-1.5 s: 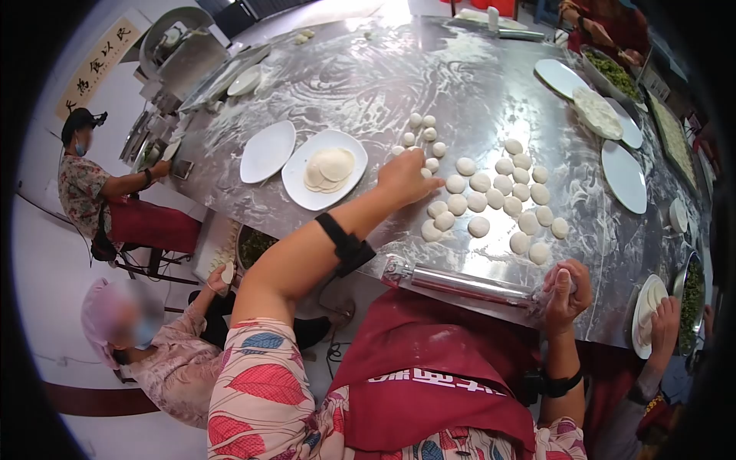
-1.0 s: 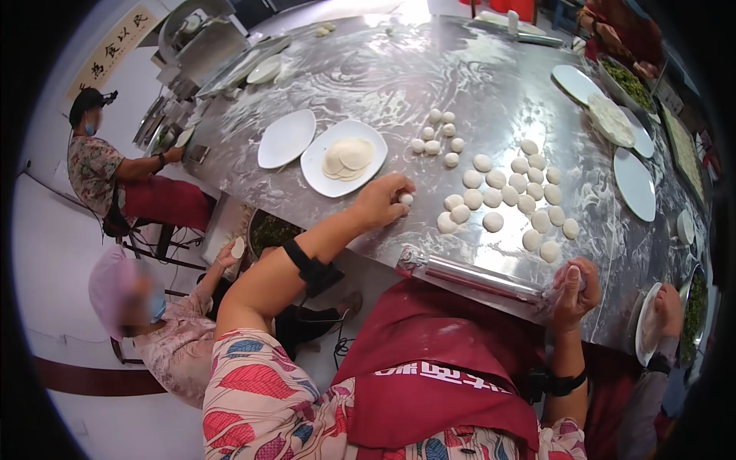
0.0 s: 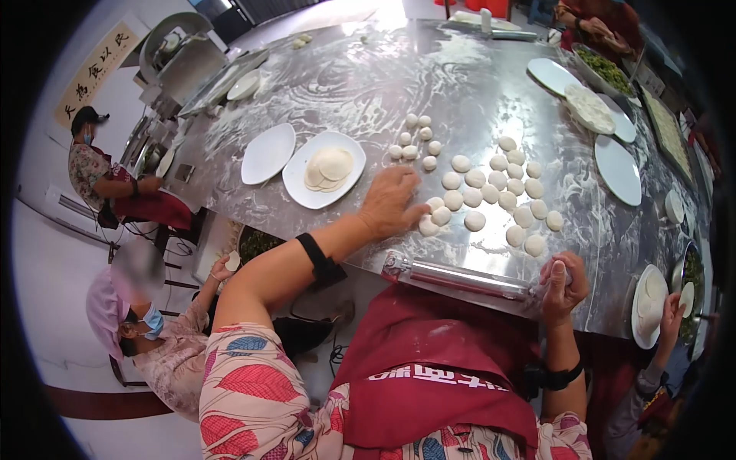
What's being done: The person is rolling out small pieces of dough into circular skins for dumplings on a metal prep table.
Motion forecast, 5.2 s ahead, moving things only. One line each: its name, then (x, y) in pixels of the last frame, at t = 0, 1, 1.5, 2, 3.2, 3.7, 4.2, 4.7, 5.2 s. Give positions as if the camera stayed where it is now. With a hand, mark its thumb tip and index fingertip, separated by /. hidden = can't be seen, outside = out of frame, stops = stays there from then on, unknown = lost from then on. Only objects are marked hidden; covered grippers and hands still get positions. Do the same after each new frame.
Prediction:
small dough piece: hidden hidden (397, 202) (421, 205) stops
small dough piece: (435, 205) (408, 191) (407, 186) (439, 191) stops
small dough piece: (429, 163) (429, 163) (429, 163) (433, 165) (382, 216) stops
small dough piece: (394, 152) (394, 152) (394, 152) (394, 152) (394, 152) (392, 179) (404, 174) (416, 169) (427, 164)
small dough piece: (409, 152) (409, 152) (409, 152) (409, 152) (409, 152) (409, 152) (409, 152) (411, 153) (353, 230)
left hand: (428, 209)/(419, 179) (408, 189)/(409, 179) (403, 216)/(398, 188) (429, 173)/(434, 161) (400, 162)/(384, 138) (393, 192)/(394, 173) (430, 183)/(394, 138) (425, 157)/(402, 149) (359, 239)/(356, 220)

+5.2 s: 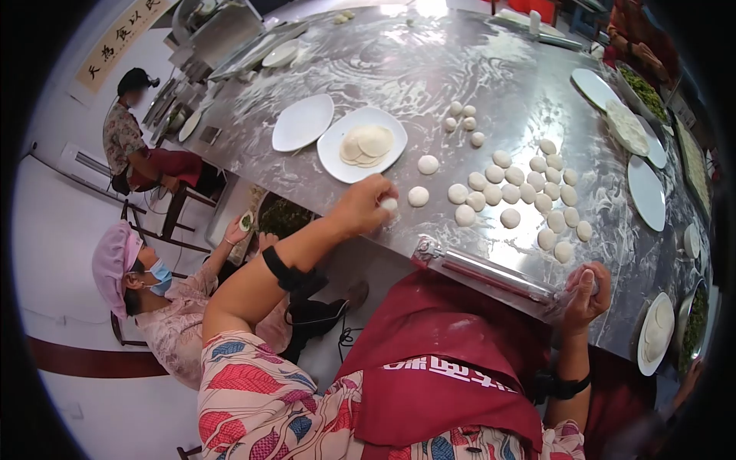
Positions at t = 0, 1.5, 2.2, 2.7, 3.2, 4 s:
metal rolling pin with handle: (492, 276) (507, 272) (496, 275) (497, 273) (499, 271) (492, 275)
small dough piece: (389, 206) (453, 171) stops
small dough piece: (450, 124) (453, 121) (406, 201) stops
left hand: (394, 216)/(393, 196) (459, 132)/(448, 112) (418, 209)/(412, 183) (448, 206)/(432, 159) (488, 147)/(486, 136) (424, 222)/(410, 159)

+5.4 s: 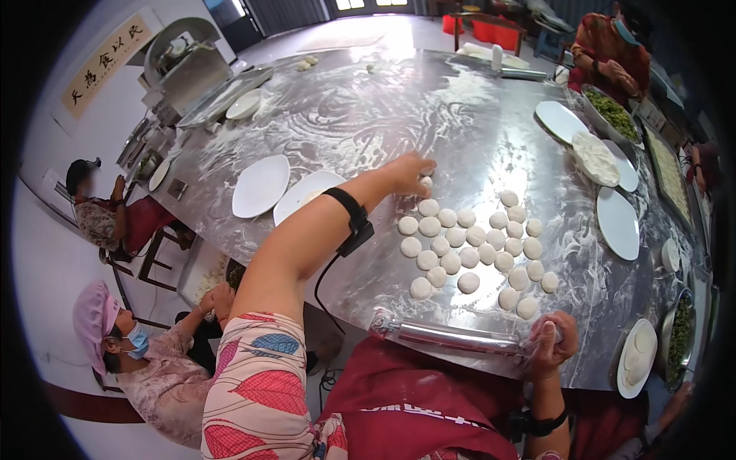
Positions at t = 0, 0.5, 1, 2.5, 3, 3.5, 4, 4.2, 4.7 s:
metal rolling pin with handle: (460, 339) (453, 345) (447, 343) stops
small dough piece: (425, 182) hidden hidden (385, 283) stops
small dough piece: (424, 168) (424, 168) (424, 168) (424, 168) (424, 168) (424, 168) (370, 237) (370, 244) (370, 262)
left hand: (424, 190)/(433, 161) (383, 237)/(386, 213) (373, 285)/(363, 242) (335, 279)/(338, 272) (360, 279)/(352, 235) (382, 255)/(374, 218) (362, 251)/(368, 234) (334, 286)/(335, 270) (365, 276)/(369, 260)

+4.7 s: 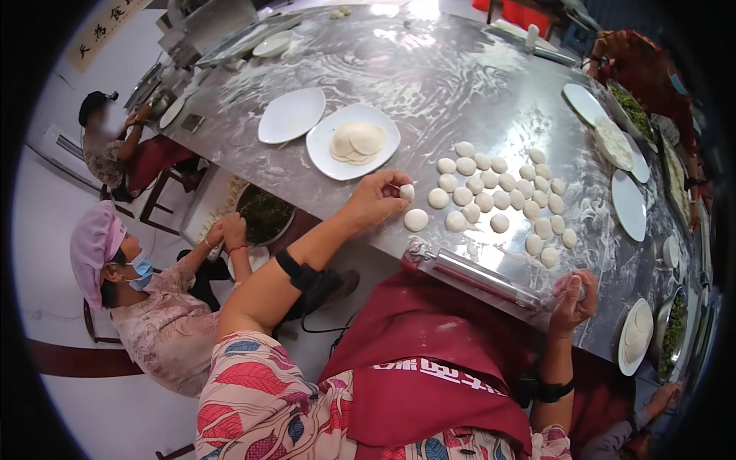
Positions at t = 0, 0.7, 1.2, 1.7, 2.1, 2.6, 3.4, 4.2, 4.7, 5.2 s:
metal rolling pin with handle: (481, 277) (482, 277) (486, 273) (497, 279) (502, 279) (501, 285) (505, 262) (516, 270) (511, 268) (505, 271)
left hand: (407, 201)/(412, 186) (404, 204)/(401, 168) (424, 228)/(419, 168) (418, 224)/(420, 177) (475, 184)/(472, 152) (492, 227)/(488, 212) (499, 279)/(505, 249) (511, 286)/(527, 259) (510, 284)/(523, 258) (507, 280)/(524, 265)
right hand: (577, 277)/(574, 274) (577, 273)/(575, 269) (577, 271)/(575, 266) (574, 278)/(575, 275) (573, 279)/(575, 275) (585, 299)/(581, 279) (567, 212)/(573, 206) (616, 181)/(620, 172) (612, 151)/(613, 142) (600, 170)/(597, 171)

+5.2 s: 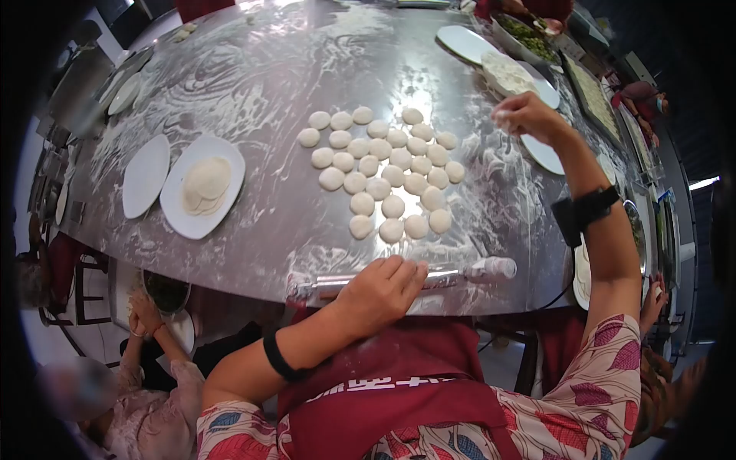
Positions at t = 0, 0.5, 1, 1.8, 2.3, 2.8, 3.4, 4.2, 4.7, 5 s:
metal rolling pin with handle: (400, 279) (395, 297) (385, 288) (382, 292) (390, 294) (402, 303) (401, 303) (401, 305) (398, 306) (400, 282)
white plate of dumpling skins: (202, 186) (202, 186) (202, 186) (200, 188) (229, 207) stops
dough piece for a dumpling skin: hidden hidden hidden hidden hidden hidden (407, 247) (401, 244) (392, 261) hidden
left hand: (407, 289)/(421, 266) (409, 307)/(423, 287) (400, 306)/(415, 282) (219, 235)/(217, 231) (267, 247)/(262, 244) (372, 233)/(349, 212) (412, 254)/(404, 246) (409, 243)/(409, 239) (392, 254)/(391, 247) (396, 256)/(396, 251)
right hand: (495, 114)/(493, 117) (439, 235)/(411, 213) (476, 215)/(463, 195) (487, 267)/(484, 263) (486, 263)/(488, 257) (484, 265)/(487, 267) (483, 269)/(486, 269) (483, 275)/(488, 279) (483, 271)/(488, 269) (475, 231)/(480, 232)

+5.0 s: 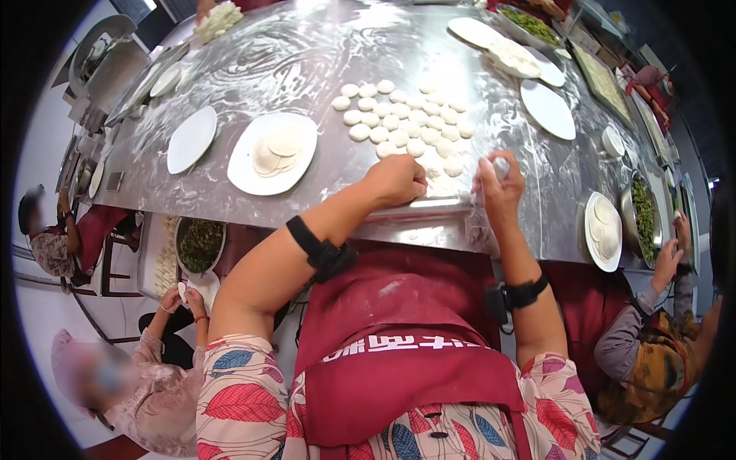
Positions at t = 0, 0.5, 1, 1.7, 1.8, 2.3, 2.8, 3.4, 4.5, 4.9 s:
metal rolling pin with handle: (421, 208) (420, 207) (419, 209) (420, 200) (420, 199) (415, 191) (416, 193) (416, 223) (415, 215) (416, 225)
left hand: (418, 190)/(418, 188) (407, 188)/(407, 185) (413, 190)/(413, 185) (416, 185)/(413, 182) (420, 184)/(417, 181) (419, 174)/(417, 170) (421, 174)/(417, 172) (417, 178)/(412, 173) (424, 188)/(418, 185) (418, 184)/(417, 179)
right hand: (482, 161)/(486, 160) (479, 154)/(485, 154) (483, 164)/(489, 163) (476, 146)/(483, 146) (474, 145)/(482, 144) (464, 130)/(472, 132) (470, 138)/(478, 136) (489, 185)/(496, 187) (485, 170)/(492, 170) (489, 189)/(497, 188)

